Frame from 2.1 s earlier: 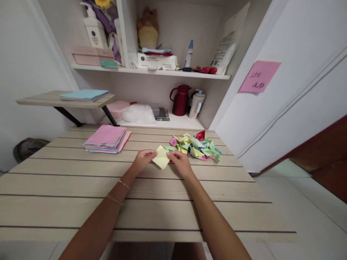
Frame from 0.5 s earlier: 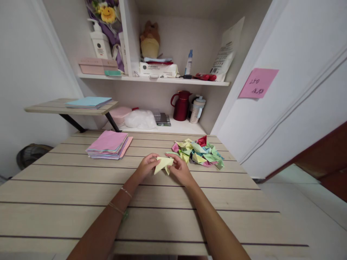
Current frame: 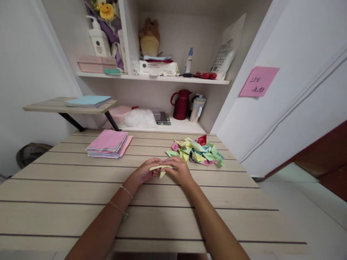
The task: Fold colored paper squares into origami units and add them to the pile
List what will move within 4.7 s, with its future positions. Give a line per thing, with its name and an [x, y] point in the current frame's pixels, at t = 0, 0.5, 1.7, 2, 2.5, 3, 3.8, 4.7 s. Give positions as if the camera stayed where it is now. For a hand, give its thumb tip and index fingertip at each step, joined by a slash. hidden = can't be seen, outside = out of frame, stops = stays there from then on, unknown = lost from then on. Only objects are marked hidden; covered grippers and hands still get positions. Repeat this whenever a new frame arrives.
yellow origami paper: [161, 169] [162, 163] [170, 158] [170, 157] [170, 158] [170, 158] [167, 161] [166, 159]
left hand: [162, 165]/[161, 164] [163, 162]/[162, 160] [165, 165]/[167, 161] [165, 164]/[167, 160] [165, 165]/[168, 161] [165, 166]/[170, 160] [164, 169]/[168, 166] [163, 164]/[164, 157]
right hand: [163, 170]/[161, 165] [167, 163]/[166, 162] [169, 162]/[172, 150] [169, 162]/[171, 151] [169, 161]/[169, 152] [169, 161]/[169, 152] [166, 162]/[166, 154] [172, 158]/[171, 155]

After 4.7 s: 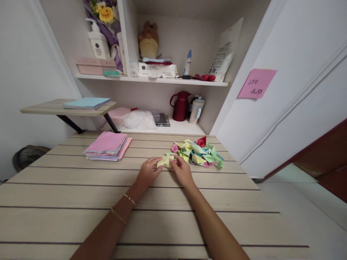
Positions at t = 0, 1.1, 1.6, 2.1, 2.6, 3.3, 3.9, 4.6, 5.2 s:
yellow origami paper: [165, 161] [165, 161] [165, 164] [165, 161] [164, 160] [161, 160] [157, 162] [167, 165] [164, 162]
left hand: [162, 167]/[164, 159] [164, 166]/[162, 158] [160, 164]/[160, 162] [160, 165]/[160, 163] [163, 165]/[160, 153] [162, 164]/[161, 157] [161, 164]/[157, 154] [165, 167]/[163, 162] [161, 163]/[161, 161]
right hand: [172, 160]/[170, 157] [172, 161]/[172, 152] [162, 176]/[165, 157] [168, 163]/[165, 163] [170, 163]/[171, 159] [167, 164]/[164, 161] [165, 168]/[160, 160] [170, 163]/[164, 156] [166, 166]/[165, 158]

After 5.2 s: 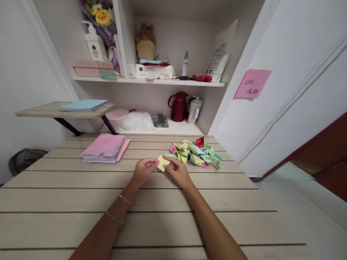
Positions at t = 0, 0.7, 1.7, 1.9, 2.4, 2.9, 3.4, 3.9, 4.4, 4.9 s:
yellow origami paper: [162, 163] [163, 168] [166, 167] [167, 166] [164, 171] [162, 157] [162, 160] [161, 165] stops
right hand: [164, 167]/[162, 159] [167, 164]/[166, 160] [166, 167]/[166, 167] [167, 165]/[167, 162] [164, 167]/[165, 162] [170, 161]/[167, 161] [169, 162]/[169, 163] [164, 169]/[165, 164] [165, 169]/[166, 166] [166, 165]/[165, 163]

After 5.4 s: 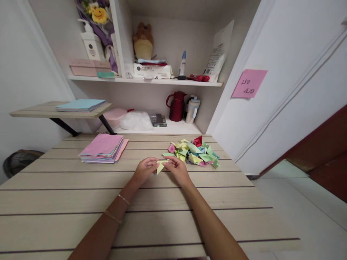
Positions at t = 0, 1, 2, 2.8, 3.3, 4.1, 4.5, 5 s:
right hand: [165, 165]/[163, 159] [165, 165]/[163, 158] [167, 166]/[163, 164] [162, 170]/[161, 166] [165, 167]/[164, 165] [164, 167]/[162, 163] [164, 168]/[162, 166] [164, 168]/[161, 166]

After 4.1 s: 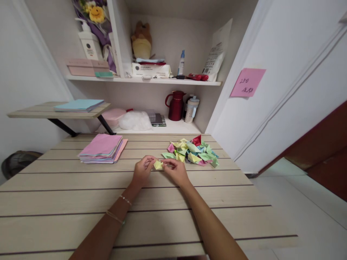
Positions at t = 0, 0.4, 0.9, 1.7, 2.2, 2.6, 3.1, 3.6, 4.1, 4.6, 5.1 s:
yellow origami paper: [158, 165] [159, 168] [159, 170] [163, 164] [160, 165] [156, 160] [158, 165] [159, 161] [157, 161] [171, 148] [171, 148]
left hand: [156, 162]/[155, 160] [157, 165]/[160, 163] [159, 167]/[162, 162] [159, 164]/[157, 156] [160, 166]/[160, 162] [158, 163]/[157, 160] [158, 163]/[157, 164] [154, 159]/[154, 159] [154, 159]/[153, 157] [144, 156]/[143, 152] [112, 155]/[109, 153]
right hand: [164, 166]/[161, 162] [163, 168]/[161, 165] [163, 168]/[161, 165] [165, 163]/[164, 165] [165, 163]/[163, 163] [160, 168]/[159, 169] [160, 169]/[160, 170] [162, 167]/[164, 156] [166, 163]/[164, 161] [177, 156]/[175, 155] [177, 156]/[179, 149]

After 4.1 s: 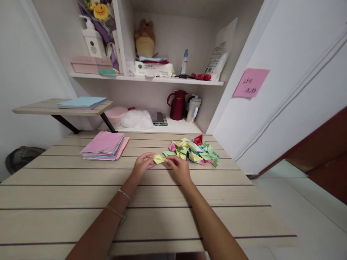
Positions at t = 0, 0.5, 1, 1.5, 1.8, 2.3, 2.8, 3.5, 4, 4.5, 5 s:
yellow origami paper: [159, 159] [173, 146] stops
pink paper square: [104, 142] [104, 142] [104, 142] [104, 142] [105, 142] [114, 136] [159, 159] [162, 153] [160, 151] [162, 156] [162, 152]
left hand: [155, 157]/[155, 155] [146, 154]/[145, 150] [114, 152]/[112, 151] [113, 152]/[111, 153] [111, 152]/[108, 152] [109, 147]/[109, 144] [142, 159]/[147, 159] [146, 158]/[144, 147] [153, 163]/[151, 150] [157, 164]/[157, 163] [158, 160]/[152, 151]
right hand: [168, 161]/[165, 159] [178, 155]/[177, 154] [179, 155]/[181, 148] [178, 155]/[177, 151] [177, 156]/[176, 151] [173, 158]/[176, 150] [167, 166]/[176, 145] [171, 163]/[167, 157] [168, 162]/[169, 160] [166, 164]/[165, 163] [167, 158]/[170, 149]

